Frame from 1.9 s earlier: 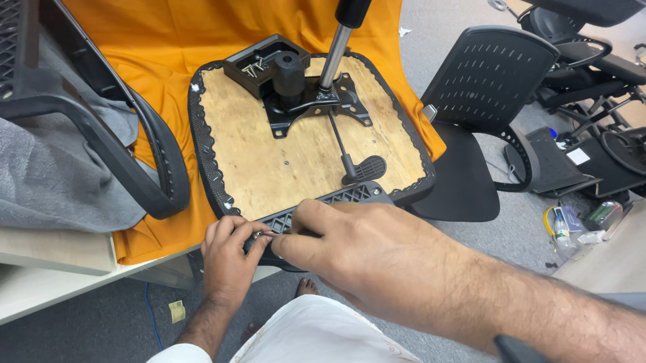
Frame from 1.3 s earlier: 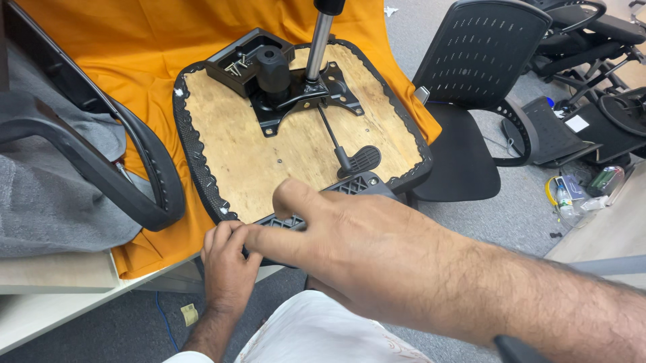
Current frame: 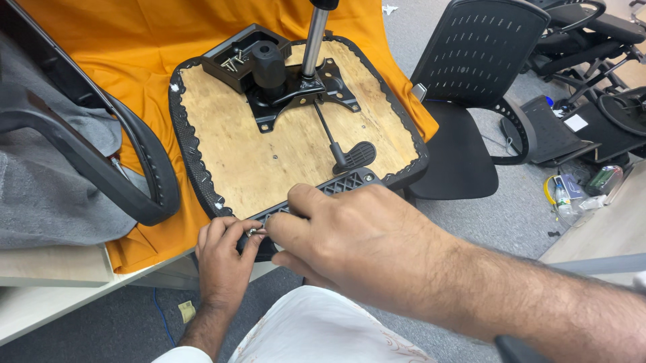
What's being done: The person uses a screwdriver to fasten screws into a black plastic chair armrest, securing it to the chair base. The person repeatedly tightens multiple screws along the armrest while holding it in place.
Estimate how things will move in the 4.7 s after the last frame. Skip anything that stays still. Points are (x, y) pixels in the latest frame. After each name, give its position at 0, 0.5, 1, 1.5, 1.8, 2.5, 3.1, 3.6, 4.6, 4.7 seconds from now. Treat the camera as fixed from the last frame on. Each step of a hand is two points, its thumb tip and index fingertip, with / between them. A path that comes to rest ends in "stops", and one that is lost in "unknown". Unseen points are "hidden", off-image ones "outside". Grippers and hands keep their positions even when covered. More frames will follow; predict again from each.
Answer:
black-handled screwdriver: (266, 232) (259, 246) (284, 245) (274, 249) (287, 242) (286, 233) (279, 231) (226, 244) (286, 244) (284, 245)
right hand: (288, 269)/(296, 234) (300, 296)/(261, 262) (309, 278)/(304, 247) (291, 273)/(283, 244) (306, 268)/(277, 236) (299, 244)/(285, 218) (293, 252)/(298, 216) (278, 264)/(232, 237) (301, 267)/(306, 243) (297, 264)/(303, 239)

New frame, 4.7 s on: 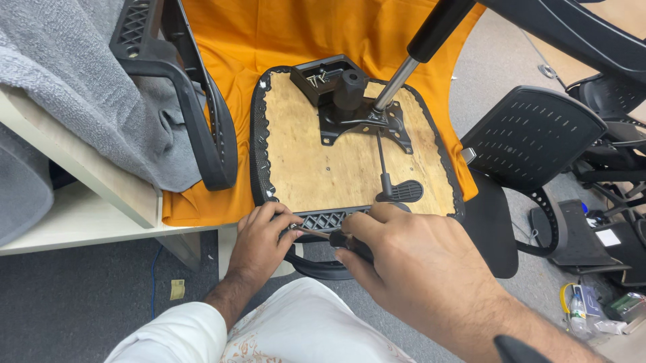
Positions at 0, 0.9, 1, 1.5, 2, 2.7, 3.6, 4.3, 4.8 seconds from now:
black-handled screwdriver: (345, 240) (338, 233) (348, 238) (354, 230) (350, 235) (357, 240) (337, 220) (355, 230) (347, 227)
right hand: (353, 261)/(363, 241) (354, 269)/(349, 232) (363, 260)/(373, 229) (363, 255)/(370, 211) (363, 264)/(342, 218) (354, 265)/(341, 228) (348, 238)/(356, 213) (360, 255)/(326, 204) (362, 251)/(365, 215)

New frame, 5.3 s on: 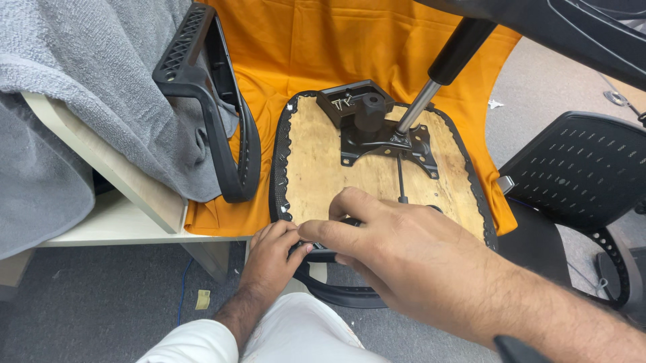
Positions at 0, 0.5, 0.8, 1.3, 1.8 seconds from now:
black-handled screwdriver: (331, 252) (333, 239) (323, 252) (441, 236) (422, 246)
left hand: (311, 247)/(307, 239) (312, 245)/(308, 239) (309, 248)/(310, 238) (313, 245)/(305, 242) (277, 234)/(280, 221)
right hand: (329, 265)/(294, 226) (349, 262)/(355, 238) (327, 272)/(324, 249) (455, 232)/(454, 216) (442, 250)/(449, 233)

